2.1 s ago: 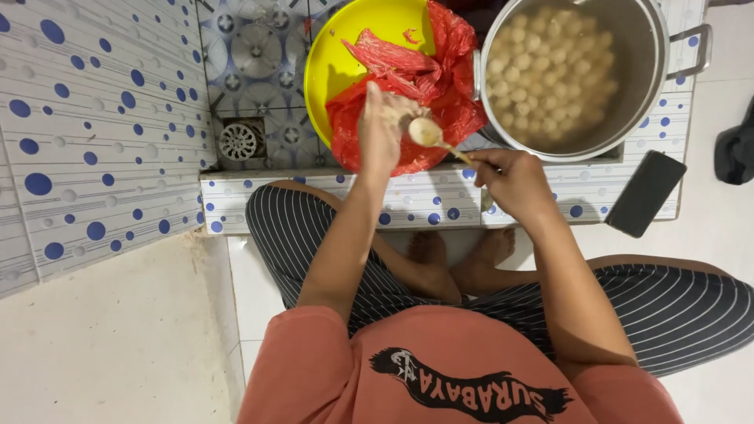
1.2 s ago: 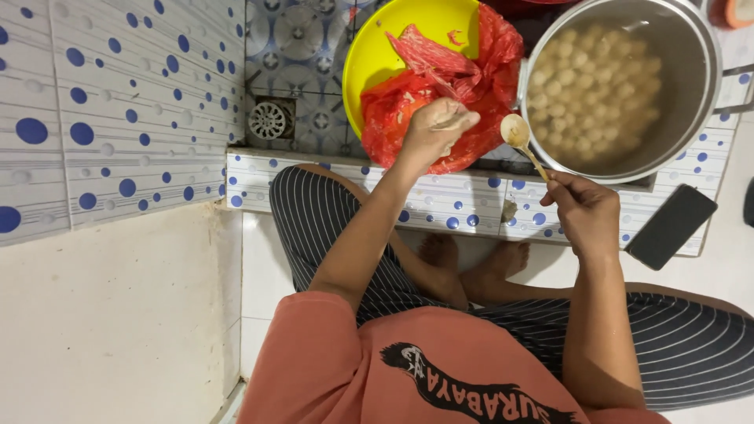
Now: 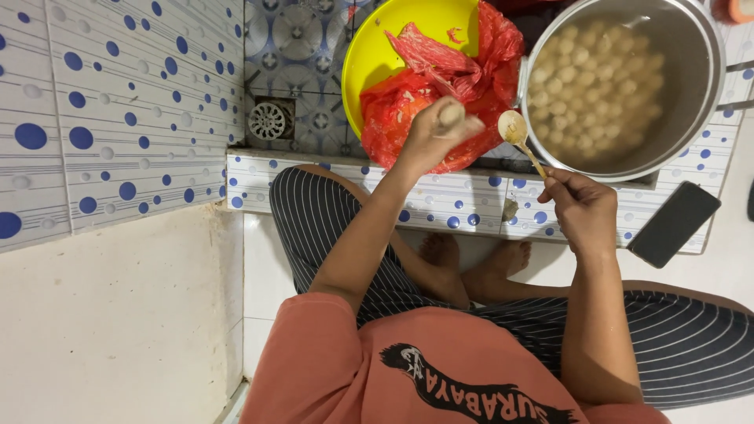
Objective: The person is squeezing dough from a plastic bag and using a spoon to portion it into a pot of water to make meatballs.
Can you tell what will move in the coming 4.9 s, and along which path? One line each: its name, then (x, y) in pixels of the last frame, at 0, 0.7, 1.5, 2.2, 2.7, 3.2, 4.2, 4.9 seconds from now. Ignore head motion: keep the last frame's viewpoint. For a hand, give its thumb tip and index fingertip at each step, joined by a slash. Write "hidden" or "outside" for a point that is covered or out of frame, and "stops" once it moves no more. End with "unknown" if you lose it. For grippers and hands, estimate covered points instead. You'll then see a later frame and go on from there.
gold metal spoon: (523, 145) (528, 132) (480, 120) (563, 126) (655, 125) (644, 128) (665, 132) (657, 125)
beige dough ball: hidden (446, 117) (445, 120) (555, 102) (643, 114) hidden hidden hidden
left hand: (481, 125)/(468, 123) (484, 131)/(455, 131) (480, 134)/(467, 130) (454, 124)/(450, 124) (456, 122)/(446, 131) (448, 115)/(433, 125) (435, 123)/(436, 106) (453, 127)/(463, 119)
right hand: (550, 180)/(543, 178) (556, 174)/(548, 175) (519, 162)/(506, 147) (582, 158)/(568, 162) (663, 167)/(663, 171) (656, 144)/(653, 151) (689, 176)/(689, 164) (681, 171)/(681, 157)

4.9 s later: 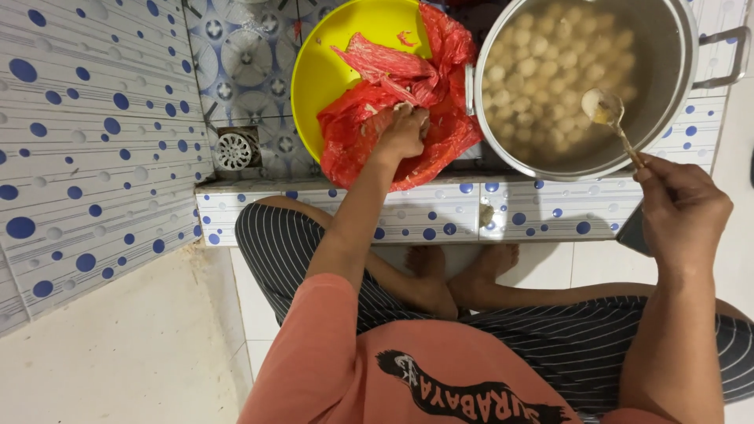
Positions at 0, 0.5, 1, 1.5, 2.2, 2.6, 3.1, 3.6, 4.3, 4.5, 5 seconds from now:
gold metal spoon: (615, 126) (611, 126) (597, 129) (591, 121) (600, 103) (514, 116) (494, 114) (502, 116) stops
handful of beige dough: (408, 115) (420, 132) (386, 129) (368, 139) (367, 131) (355, 141) (366, 132) (372, 132) (375, 135) (371, 134) (378, 134)
left hand: (414, 139)/(423, 129) (421, 142)/(420, 143) (396, 120)/(396, 114) (360, 121)/(366, 87) (385, 124)/(367, 110) (364, 111)/(359, 128) (400, 132)/(380, 133) (407, 137)/(399, 125) (411, 145)/(401, 135) (408, 140)/(384, 144) (412, 143)/(400, 129)
right hand: (645, 174)/(644, 159) (637, 172)/(638, 160) (627, 173)/(629, 161) (622, 166)/(622, 152) (623, 156)/(620, 144) (547, 157)/(546, 141) (529, 154)/(524, 146) (537, 157)/(530, 154) stops

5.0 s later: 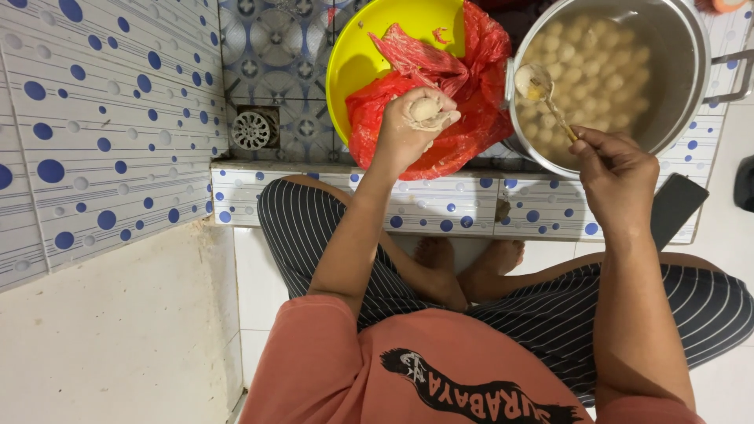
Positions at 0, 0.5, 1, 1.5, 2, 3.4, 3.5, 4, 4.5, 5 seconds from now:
gold metal spoon: (549, 101) (530, 102) (471, 111) (456, 131) (606, 58) (454, 157) (440, 163) (425, 164) (441, 141) (432, 165)
handful of beige dough: (425, 111) (426, 119) (438, 131) (428, 125) (421, 121) (430, 139) (433, 144) (408, 139) (405, 140) (416, 139)
beige dough ball: hidden hidden (434, 118) (439, 118) (597, 38) hidden hidden hidden hidden hidden
left hand: (458, 123)/(449, 107) (453, 106)/(447, 121) (464, 135)/(450, 126) (450, 129)/(442, 123) (429, 122)/(420, 116) (441, 97)/(433, 122) (446, 98)/(434, 123) (405, 108)/(402, 116) (402, 106)/(411, 118) (408, 114)/(421, 119)
right hand: (579, 144)/(573, 138) (560, 145)/(559, 132) (516, 156)/(505, 143) (491, 162)/(482, 152) (632, 92)/(615, 86) (474, 189)/(471, 180) (456, 192)/(454, 182) (440, 199)/(436, 188) (474, 194)/(464, 170) (468, 192)/(456, 180)

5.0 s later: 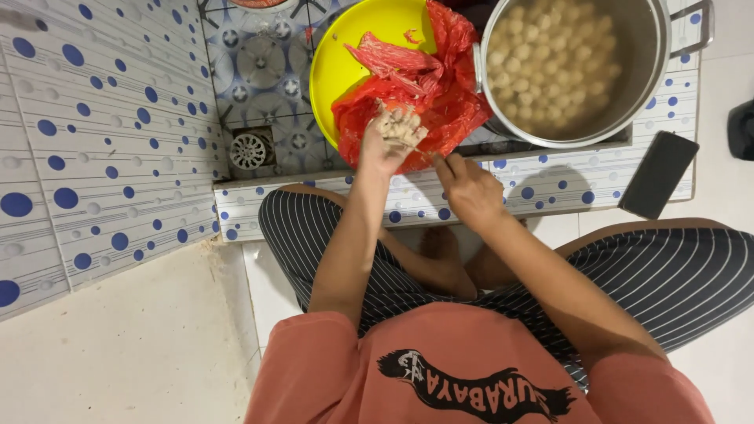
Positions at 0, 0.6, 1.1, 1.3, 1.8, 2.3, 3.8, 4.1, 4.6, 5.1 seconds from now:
gold metal spoon: (415, 147) (484, 114) (505, 104) (502, 103) (500, 104) (499, 105) (498, 103) (477, 94) (417, 103) (419, 129)
handful of beige dough: (399, 130) (353, 117) (382, 125) (384, 113) (391, 120) (378, 113) (384, 117) (389, 118) (404, 127) (400, 120)
left hand: (388, 107)/(401, 109) (368, 96)/(359, 97) (363, 84)/(378, 114) (408, 115)/(395, 101) (374, 92)/(389, 114) (419, 111)/(392, 122) (411, 113)/(399, 121) (401, 104)/(408, 112) (422, 119)/(409, 125) (406, 127)/(403, 118)
right hand: (453, 167)/(440, 159) (509, 152)/(505, 139) (523, 146)/(520, 134) (519, 146)/(517, 133) (519, 147)/(515, 134) (516, 146)/(513, 134) (514, 146)/(512, 133) (506, 138)/(503, 125) (471, 140)/(452, 125) (456, 156)/(446, 147)

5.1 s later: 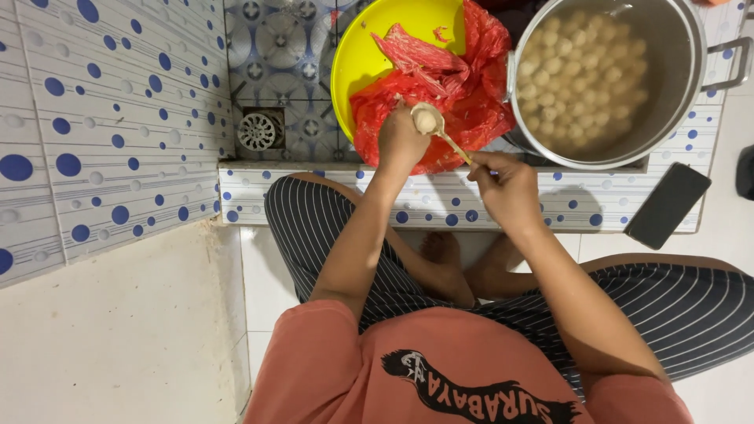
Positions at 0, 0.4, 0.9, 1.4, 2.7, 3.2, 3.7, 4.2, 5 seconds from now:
gold metal spoon: (443, 135) (544, 113) (615, 85) (453, 157) (540, 107) (505, 116) (518, 107) (521, 105) (517, 113)
handful of beige dough: (422, 122) (417, 116) (417, 115) (428, 121) (438, 129) (444, 127) (454, 125) (463, 134) (460, 129)
beige dough ball: (425, 121) (536, 90) hidden hidden hidden hidden hidden hidden hidden
left hand: (427, 131)/(424, 120) (418, 122)/(420, 121) (426, 122)/(422, 125) (454, 117)/(438, 111) (423, 87)/(445, 117) (478, 138)/(461, 137) (491, 133)/(480, 113) (481, 109)/(477, 137) (499, 128)/(487, 120)
right hand: (477, 168)/(468, 158) (564, 147)/(554, 147) (618, 116)/(619, 105) (483, 176)/(473, 166) (574, 149)/(568, 133) (537, 151)/(529, 138) (552, 145)/(544, 134) (554, 144)/(547, 131) (559, 157)/(550, 141)

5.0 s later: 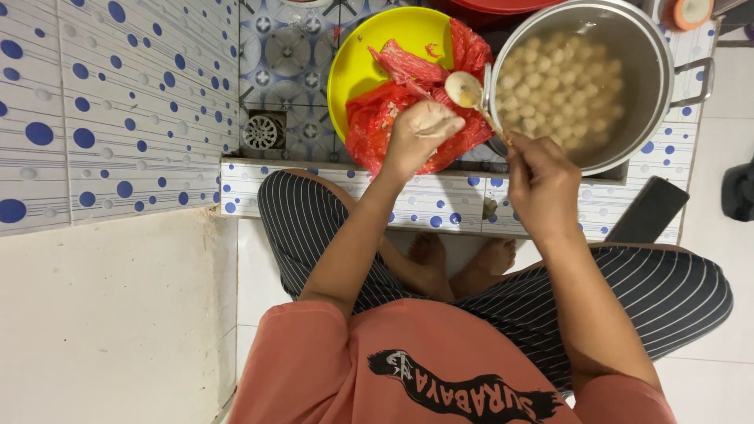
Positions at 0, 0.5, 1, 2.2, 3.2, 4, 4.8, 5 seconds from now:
gold metal spoon: (478, 106) (448, 117) (446, 142) (495, 125) (416, 160) (415, 187) (433, 180) (434, 126)
handful of beige dough: (431, 122) (431, 133) hidden (427, 131) (401, 135) (403, 170) (412, 161) (413, 134)
left hand: (465, 122)/(456, 115) (452, 136)/(444, 128) (433, 131)/(431, 126) (448, 96)/(429, 112) (389, 108)/(407, 109) (356, 127)/(408, 116) (392, 120)/(436, 143) (427, 88)/(440, 109)
right hand: (516, 147)/(507, 132) (492, 158)/(477, 143) (478, 171)/(471, 161) (517, 168)/(508, 167) (455, 198)/(440, 179) (442, 219)/(437, 209) (463, 193)/(451, 183) (468, 147)/(495, 182)

